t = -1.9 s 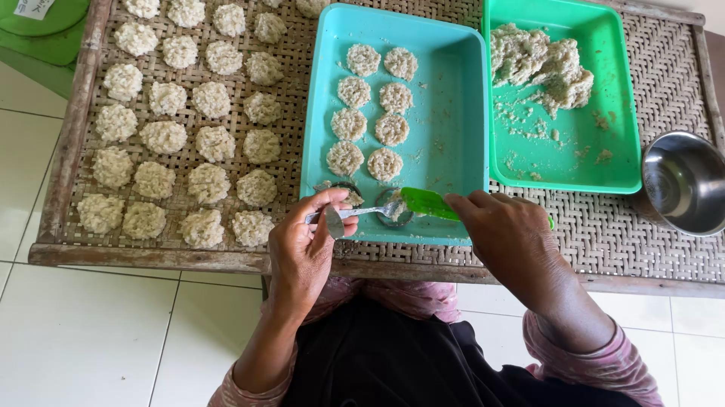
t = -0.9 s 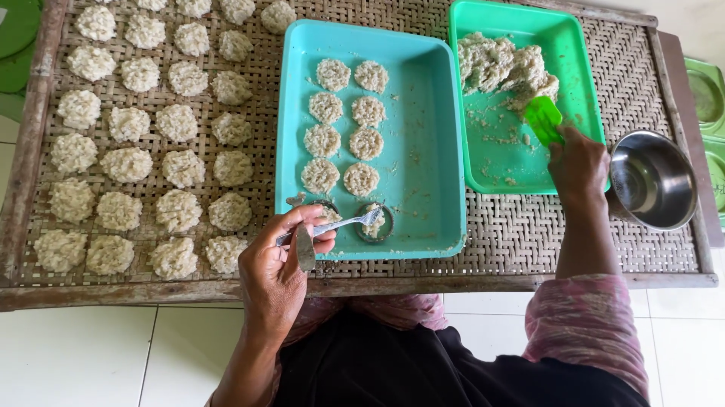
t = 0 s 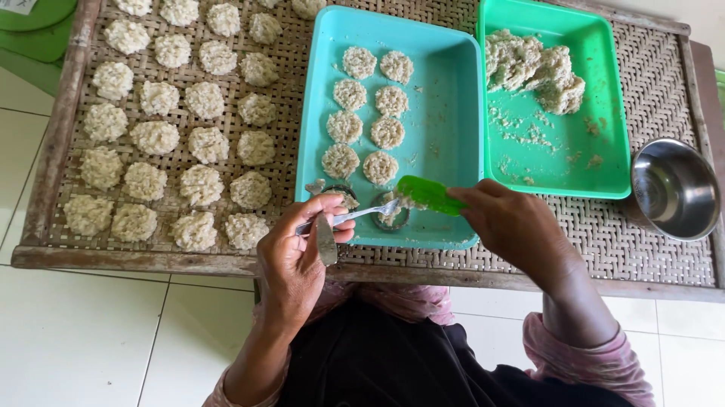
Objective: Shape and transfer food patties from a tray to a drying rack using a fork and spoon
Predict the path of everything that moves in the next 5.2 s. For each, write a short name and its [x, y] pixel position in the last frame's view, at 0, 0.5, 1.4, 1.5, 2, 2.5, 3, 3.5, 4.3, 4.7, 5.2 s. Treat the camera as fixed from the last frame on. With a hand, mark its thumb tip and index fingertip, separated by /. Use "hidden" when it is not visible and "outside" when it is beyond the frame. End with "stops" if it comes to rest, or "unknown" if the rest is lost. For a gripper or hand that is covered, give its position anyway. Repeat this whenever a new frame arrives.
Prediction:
green plastic spatula: [446, 201] [440, 206] [567, 173] stops
slim shiny metal fork: [352, 215] [356, 222] [363, 214] [372, 212] [366, 199] [359, 186] [356, 184] [351, 197] [346, 196] [347, 193] [341, 191]
wide-handled metal fork: [323, 228] [331, 227] [345, 225] [370, 220] [402, 195] [493, 211] [476, 204] [448, 208] [446, 200] [446, 198] [440, 195]
left hand: [329, 212]/[341, 196] [330, 215]/[345, 204] [353, 220]/[353, 192] [368, 214]/[374, 190] [402, 205]/[412, 182] [353, 192]/[353, 168] [340, 194]/[342, 172] [332, 197]/[338, 188] [321, 192]/[336, 187] [324, 193]/[337, 183] [314, 191]/[330, 182]
right hand: [466, 211]/[452, 194] [460, 217]/[442, 199] [562, 172]/[574, 151] [468, 238]/[478, 218] [431, 241]/[424, 229] [534, 213]/[536, 206] [507, 233]/[505, 225] [463, 216]/[463, 207] [472, 207]/[458, 209] [470, 205]/[461, 209] [462, 202]/[452, 207]

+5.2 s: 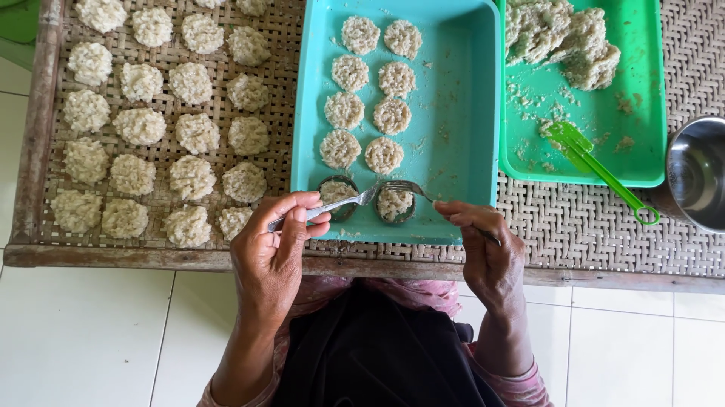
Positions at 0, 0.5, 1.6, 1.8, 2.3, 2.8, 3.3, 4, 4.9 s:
slim shiny metal fork: [330, 207] [343, 210] [323, 208] [319, 208] [310, 208] [320, 210] [337, 221] [337, 212] [258, 213]
wide-handled metal fork: [442, 207] [453, 218] [452, 217] [445, 217] [432, 214] [434, 218] [463, 219] [466, 210] [418, 204]
left hand: [299, 209]/[318, 196] [321, 209]/[336, 199] [291, 206]/[311, 193] [287, 206]/[307, 193] [279, 206]/[300, 193] [292, 208]/[311, 196] [319, 213]/[334, 202] [315, 209]/[331, 194] [226, 216]/[246, 200]
right hand: [466, 217]/[455, 221] [478, 225]/[467, 229] [477, 229]/[467, 232] [467, 223]/[458, 226] [464, 221]/[447, 225] [458, 225]/[448, 226] [492, 220]/[481, 226] [499, 216]/[486, 220] [449, 215]/[437, 212]

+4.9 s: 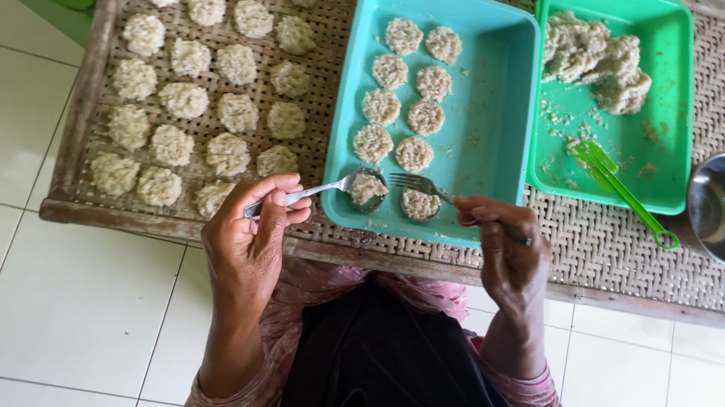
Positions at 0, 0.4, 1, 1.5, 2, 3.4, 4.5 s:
slim shiny metal fork: [306, 193] [293, 203] [296, 200] [305, 201] [280, 194] [268, 197] [276, 199]
wide-handled metal fork: [457, 203] [408, 204] [422, 200] [403, 203] [412, 188] [390, 188] [413, 193]
left hand: [277, 192]/[295, 180] [269, 198]/[287, 186] [270, 198]/[287, 186] [278, 197]/[296, 187] [249, 194]/[268, 180] [236, 196]/[257, 184] [245, 199]/[264, 188]
right hand: [488, 217]/[475, 213] [428, 208]/[420, 208] [442, 206]/[435, 207] [422, 209]/[416, 210] [436, 194]/[426, 196] [412, 195]/[404, 197] [439, 200]/[426, 202]

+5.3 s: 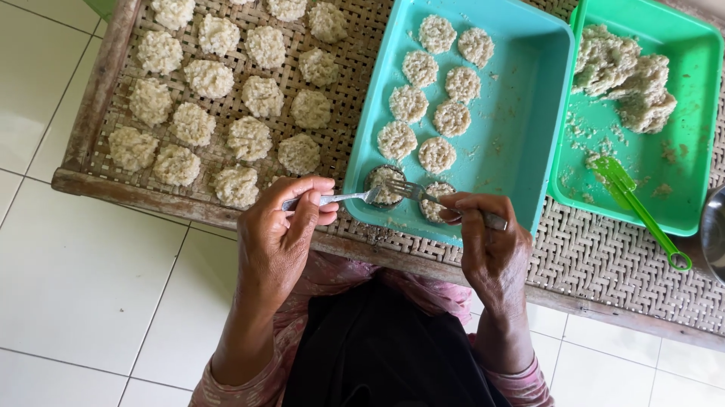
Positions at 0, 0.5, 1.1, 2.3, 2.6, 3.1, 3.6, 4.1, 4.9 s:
slim shiny metal fork: [332, 199] [335, 201] [327, 199] [336, 196] [332, 198] [330, 203] [379, 236] [337, 220] [259, 212]
wide-handled metal fork: [445, 205] [443, 211] [456, 206] [461, 200] [468, 210] [452, 205] [409, 238] [331, 247] [239, 241]
left hand: [313, 191]/[329, 183] [308, 194]/[325, 185] [300, 195]/[315, 181] [317, 190]/[331, 181] [312, 191]/[328, 182] [310, 194]/[327, 185] [364, 242]/[379, 208] [325, 228]/[334, 217] [252, 224]/[246, 202]
right hand: [470, 201]/[458, 208] [466, 214]/[456, 217] [486, 215]/[474, 216] [488, 204]/[477, 206] [497, 216]/[483, 219] [477, 210]/[465, 213] [411, 288]/[393, 285] [385, 285]/[358, 242] [392, 193]/[353, 175]

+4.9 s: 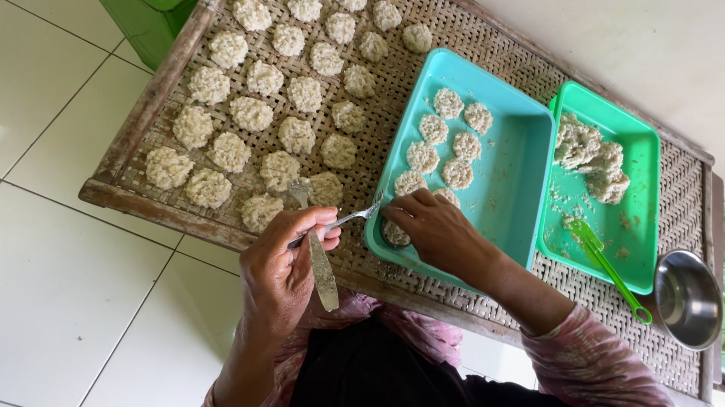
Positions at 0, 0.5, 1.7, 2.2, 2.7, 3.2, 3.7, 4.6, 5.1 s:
slim shiny metal fork: [338, 223] [344, 220] [351, 220] [357, 221] [366, 222] [375, 213] [379, 215] [389, 232] [389, 235]
wide-handled metal fork: [315, 249] [318, 244] [319, 245] [324, 243] [333, 246] [341, 233] [348, 234] [357, 254] [356, 255]
metal ring mold: [395, 231] [395, 234] [397, 229] [405, 227] [523, 143] [505, 140] [505, 140] [511, 138] [511, 138]
left hand: [327, 234]/[328, 212] [328, 231]/[333, 211] [336, 231]/[337, 211] [340, 230]/[343, 211] [350, 233]/[354, 213] [356, 224]/[360, 205] [366, 223]/[368, 206] [373, 241]/[378, 222] [374, 245]/[376, 224]
right hand: [417, 226]/[384, 207] [404, 251]/[387, 213] [407, 247]/[392, 211] [413, 209]/[403, 203] [537, 124]/[532, 123] [530, 130]/[520, 126] [532, 127]/[524, 117] [476, 236]/[458, 228] [476, 237]/[465, 235]

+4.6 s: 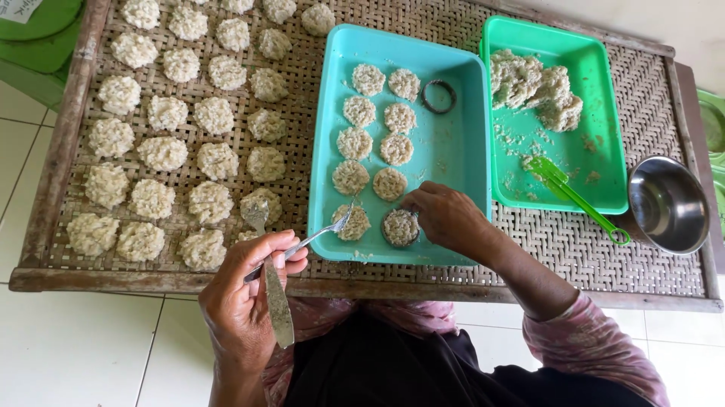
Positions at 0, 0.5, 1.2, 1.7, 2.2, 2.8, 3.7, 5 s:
green plastic spatula: [578, 200] [578, 200] [578, 200] [578, 200] [578, 200] [594, 195] [594, 111] [529, 88]
slim shiny metal fork: [301, 244] [302, 247] [305, 248] [310, 247] [314, 241] [350, 239] [370, 234] [387, 218]
wide-handled metal fork: [272, 277] [271, 279] [275, 280] [279, 280] [285, 269] [314, 265] [341, 258] [370, 239]
metal ring mold: [400, 227] [403, 233] [404, 234] [444, 144] [435, 134] [446, 133] stops
left hand: [286, 258]/[285, 238] [288, 262]/[286, 240] [292, 262]/[289, 239] [298, 266]/[295, 239] [300, 257]/[302, 235] [329, 255]/[334, 235] [357, 249]/[357, 227] [378, 223]/[384, 201]
right hand: [424, 210]/[405, 207] [423, 211]/[412, 213] [414, 218]/[413, 214] [451, 131]/[448, 122] [448, 124]/[449, 120] [572, 190]/[589, 191] [563, 125]/[564, 123] [517, 105]/[504, 104]

